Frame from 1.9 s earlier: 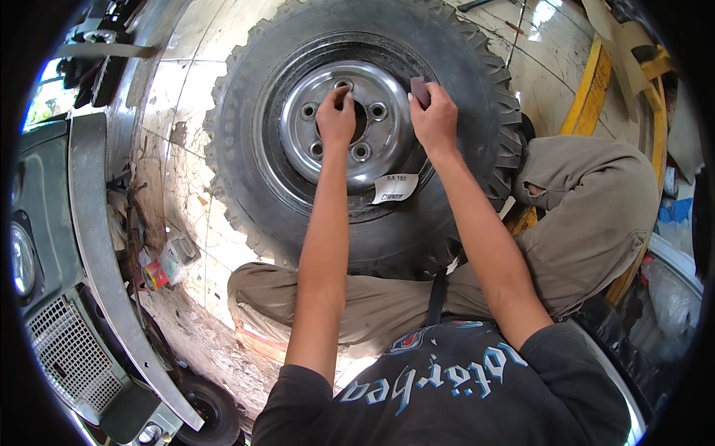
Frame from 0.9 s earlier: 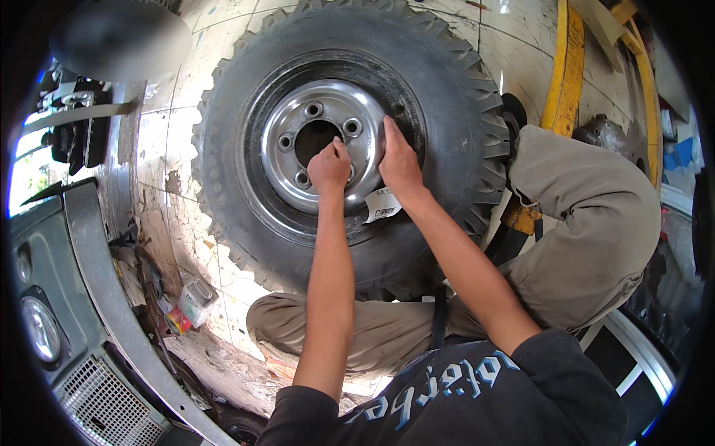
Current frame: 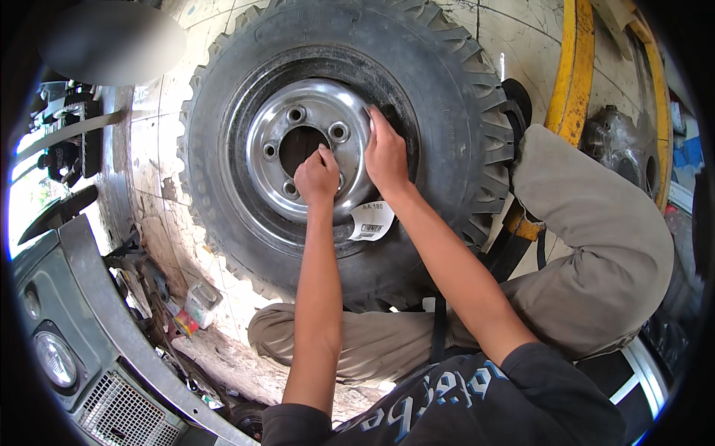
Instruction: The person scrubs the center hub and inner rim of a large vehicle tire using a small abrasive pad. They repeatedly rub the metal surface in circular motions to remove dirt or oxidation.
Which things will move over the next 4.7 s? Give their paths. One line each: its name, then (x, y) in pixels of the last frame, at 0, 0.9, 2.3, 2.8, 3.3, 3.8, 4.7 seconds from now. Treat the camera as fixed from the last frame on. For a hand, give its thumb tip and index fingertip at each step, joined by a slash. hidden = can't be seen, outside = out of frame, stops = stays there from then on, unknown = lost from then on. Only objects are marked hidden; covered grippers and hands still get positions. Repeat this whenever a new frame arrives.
small maroon abrasive pad: (369, 114) (372, 126) (380, 137) (372, 116) (378, 130) (370, 107) (373, 97)
right hand: (373, 124)/(374, 107) (377, 136)/(378, 116) (380, 157)/(383, 132) (378, 127)/(377, 109) (382, 144)/(382, 123) (373, 120)/(376, 100) (379, 115)/(377, 94)

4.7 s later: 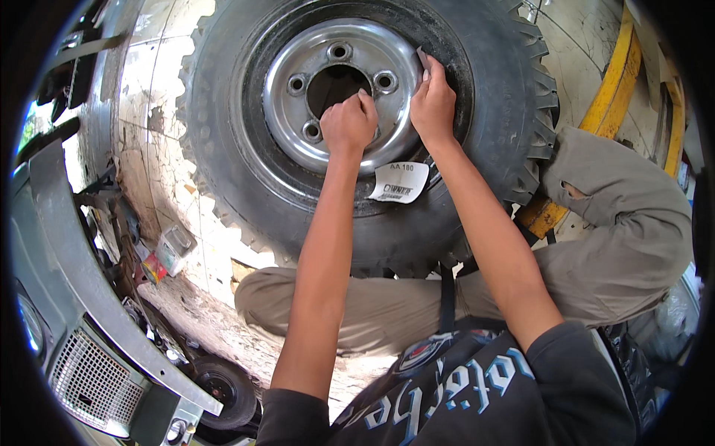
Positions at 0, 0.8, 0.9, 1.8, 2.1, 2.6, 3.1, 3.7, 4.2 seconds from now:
small maroon abrasive pad: (423, 60) (420, 76) (419, 77) (416, 80) (420, 81) (421, 93) (423, 89) (419, 63) (421, 71)
sandpaper sheet with white printed backing: (399, 182) (399, 182) (399, 182) (399, 181) (375, 168) (340, 191) (347, 198) (349, 198) (347, 204)
left hand: (363, 91)/(361, 111) (381, 96)/(363, 111) (379, 106)/(361, 106) (389, 201)/(389, 170) (367, 172)/(364, 162) (333, 191)/(331, 173) (351, 176)/(342, 150) stops
right hand: (425, 80)/(427, 59) (418, 91)/(424, 68) (417, 93)/(422, 71) (420, 89)/(421, 66) (422, 95)/(426, 73) (420, 97)/(421, 78) (420, 102)/(425, 79) (422, 78)/(421, 56) (423, 82)/(423, 60)

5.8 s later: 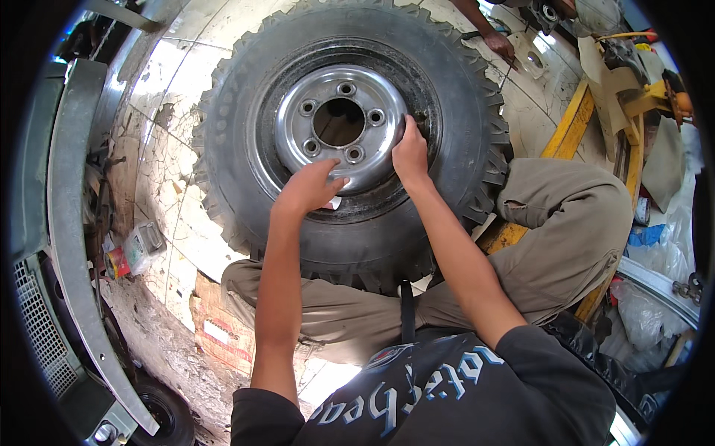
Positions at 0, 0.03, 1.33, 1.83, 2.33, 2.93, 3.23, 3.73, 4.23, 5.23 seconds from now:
small maroon abrasive pad: (404, 120) (405, 117) hidden hidden (403, 111) (403, 109) (399, 107) (407, 99) (410, 113) (413, 100)
left hand: (345, 178)/(337, 160) (346, 177)/(337, 159) (361, 181)/(357, 161) (353, 175)/(350, 151) (355, 177)/(350, 153) (353, 176)/(345, 154) (353, 179)/(347, 158) (353, 175)/(346, 153) (352, 175)/(344, 152) (348, 173)/(338, 150)
right hand: (404, 135)/(408, 113) (404, 130)/(408, 109) (396, 151)/(405, 129) (398, 144)/(405, 122) (386, 115)/(408, 102) (400, 105)/(401, 95) (400, 107)/(399, 95) (411, 108)/(409, 98) (412, 116)/(411, 106) (414, 110)/(414, 100)

